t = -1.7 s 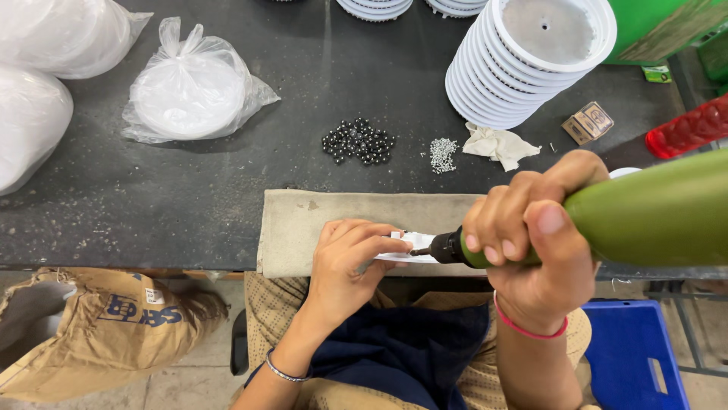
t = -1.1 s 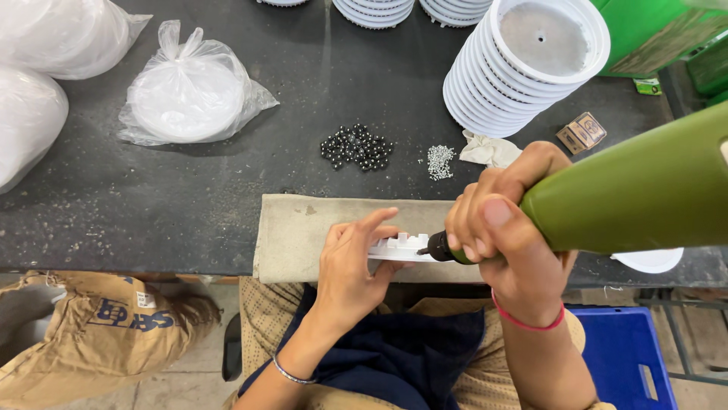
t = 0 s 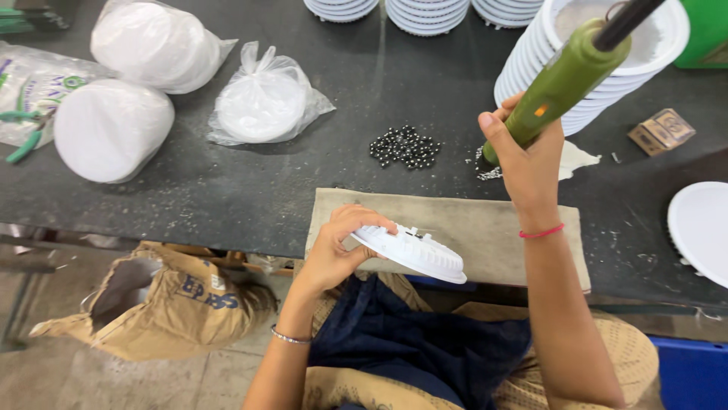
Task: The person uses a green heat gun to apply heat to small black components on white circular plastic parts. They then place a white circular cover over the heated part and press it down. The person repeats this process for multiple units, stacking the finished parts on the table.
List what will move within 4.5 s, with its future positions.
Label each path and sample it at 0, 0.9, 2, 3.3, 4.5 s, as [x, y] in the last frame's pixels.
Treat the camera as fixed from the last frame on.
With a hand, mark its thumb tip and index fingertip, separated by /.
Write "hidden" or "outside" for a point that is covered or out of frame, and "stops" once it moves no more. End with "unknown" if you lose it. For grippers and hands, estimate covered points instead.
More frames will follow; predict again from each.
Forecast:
green electric screwdriver-style tool: [552, 93] [537, 53] stops
white ribbed round housing: [409, 251] [410, 237] [671, 271] [716, 224] [713, 218]
left hand: [379, 253]/[389, 230] [361, 235]/[367, 216] [394, 261]/[396, 240] [377, 264]/[381, 257] [266, 208]/[263, 192]
right hand: [487, 115]/[506, 104] [533, 239]/[510, 225] [693, 312]/[713, 303] outside [544, 212]/[540, 211]

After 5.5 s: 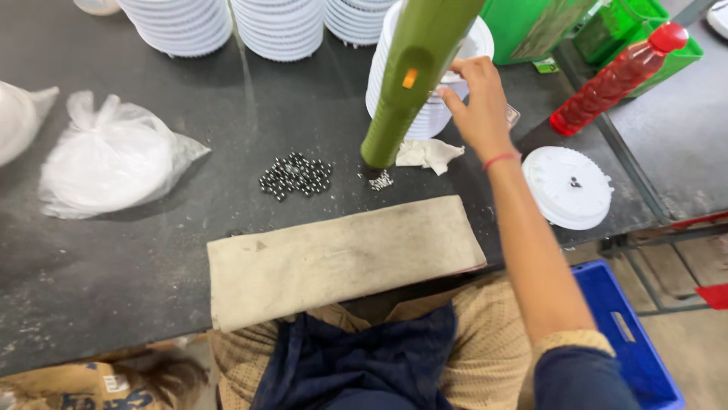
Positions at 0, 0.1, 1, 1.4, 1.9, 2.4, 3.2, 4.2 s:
green electric screwdriver-style tool: [415, 68] [415, 68] [415, 68] [415, 68] [415, 68] [415, 68] [370, 113] [391, 195]
white ribbed round housing: [461, 40] [458, 39] [515, 30] [432, 245] [357, 264] [353, 257] [348, 246] [348, 246]
left hand: [219, 284]/[212, 256] [208, 301]/[201, 271] [223, 237]/[218, 237] [225, 235]/[225, 230] [261, 251]/[264, 240] [345, 313]/[307, 242] [355, 298]/[304, 238] [353, 298]/[296, 239]
right hand: [443, 91]/[450, 68] [437, 91]/[440, 67] [555, 65]/[557, 51] [488, 232]/[473, 228] [367, 210]/[360, 208] [407, 248]/[408, 236] [336, 110]/[352, 119] [368, 195]/[380, 194]

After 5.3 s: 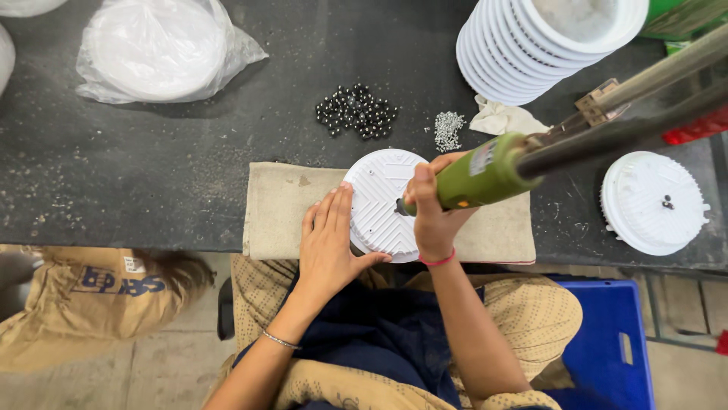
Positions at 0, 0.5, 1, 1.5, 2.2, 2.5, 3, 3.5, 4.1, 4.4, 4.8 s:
green electric screwdriver-style tool: [472, 179] [583, 168] [628, 213] [610, 208] [602, 214] [600, 215] [599, 212] [605, 205] [516, 178] [512, 177] [504, 181]
left hand: [387, 261]/[343, 185] [369, 226]/[346, 185] [331, 130]/[317, 128] [330, 131]/[321, 125] [399, 211]/[401, 206] [398, 211]/[401, 204] [388, 220]/[400, 209] [386, 231]/[400, 209] stops
right hand: [422, 164]/[440, 162] [520, 158]/[538, 164] [586, 192]/[590, 202] [559, 189]/[563, 203] [542, 196]/[551, 212] [543, 195]/[551, 209] [538, 196]/[548, 210] [541, 190]/[555, 197] [459, 166]/[466, 171] [454, 166]/[463, 172] [446, 168]/[457, 174]

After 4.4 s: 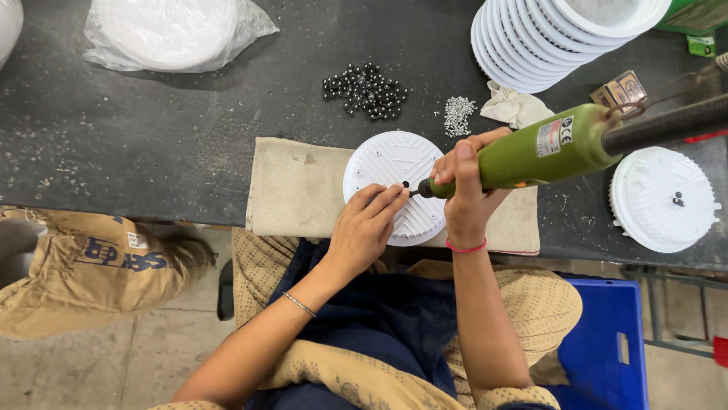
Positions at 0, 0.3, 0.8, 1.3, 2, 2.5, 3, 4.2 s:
green electric screwdriver-style tool: [521, 157] [504, 158] [489, 147] [516, 155] [538, 163] [523, 168] [512, 163] [533, 167]
left hand: [388, 219]/[405, 189] [390, 216]/[402, 191] [390, 217]/[403, 192] [393, 213]/[403, 190] [404, 195]/[405, 189] [405, 197]/[404, 189] [405, 198]/[404, 189] [397, 209]/[389, 174]
right hand: [463, 143]/[472, 150] [455, 144]/[466, 152] [447, 145]/[458, 150] [462, 141]/[472, 145] [475, 143]/[486, 149] [463, 148]/[475, 156] [460, 145]/[471, 152] [473, 147]/[482, 156]

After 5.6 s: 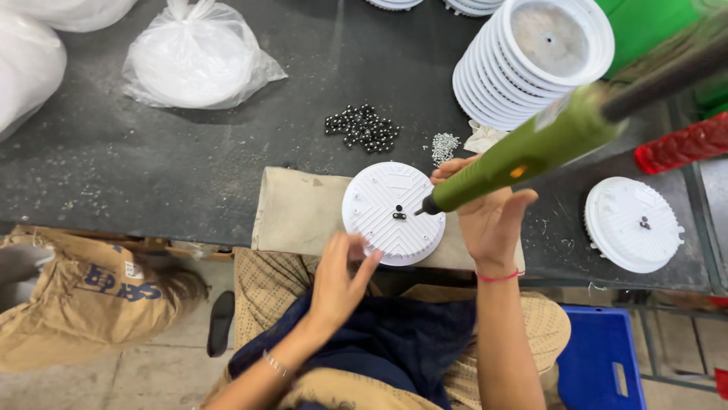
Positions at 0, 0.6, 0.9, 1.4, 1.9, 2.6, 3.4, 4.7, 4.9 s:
green electric screwdriver-style tool: [523, 151] [525, 70] stops
white ribbed round housing: [394, 213] [375, 229] [354, 211] [397, 222] [403, 216] [410, 212] stops
small black component: [399, 215] [379, 230] [370, 218] hidden hidden hidden hidden hidden hidden
knotted clear bag of white covers: [196, 59] [196, 59] [196, 59] [196, 59] [196, 59] [198, 52] [214, 98] [216, 103] [218, 105]
left hand: [376, 257]/[361, 245] [345, 261]/[351, 257] [327, 244]/[330, 226] [352, 258]/[365, 251] [340, 220]/[338, 186] [245, 81]/[238, 83] [255, 104]/[242, 85] [231, 119]/[213, 94] [233, 127]/[238, 93]
right hand: [516, 193]/[468, 174] [452, 205]/[443, 207] [464, 203]/[452, 208] [451, 219]/[455, 205] [455, 225]/[463, 208] [479, 195]/[481, 190] stops

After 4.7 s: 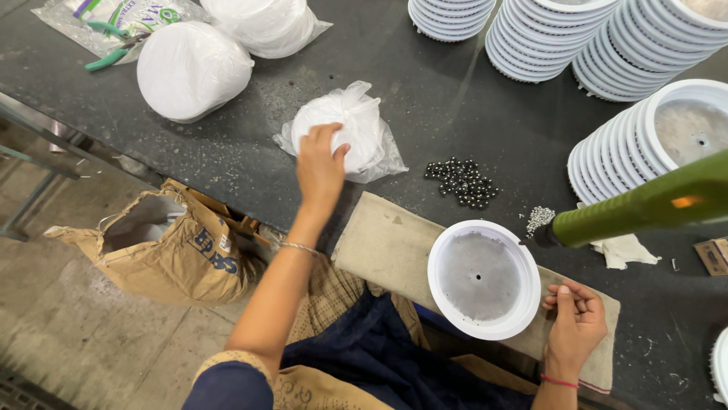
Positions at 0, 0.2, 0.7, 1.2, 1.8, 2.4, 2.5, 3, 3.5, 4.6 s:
smooth white circular cover: hidden hidden hidden [332, 128] [337, 129] [396, 219] [408, 246] [424, 278] [424, 285] [397, 288]
left hand: [347, 149]/[340, 126] [345, 155]/[360, 129] [341, 86]/[329, 50] [360, 163]/[353, 149] [346, 146]/[338, 138] [339, 197]/[337, 183] [351, 217]/[352, 202] [372, 250]/[378, 245] [372, 256]/[379, 250] [338, 217]/[384, 211]
right hand: [563, 288]/[567, 283] [562, 286]/[566, 282] [562, 288]/[566, 283] [561, 289]/[565, 284] [560, 289]/[564, 284] [558, 310]/[563, 302] [498, 317]/[508, 295] [462, 322]/[450, 306] [476, 330]/[455, 313] [449, 345]/[435, 335]

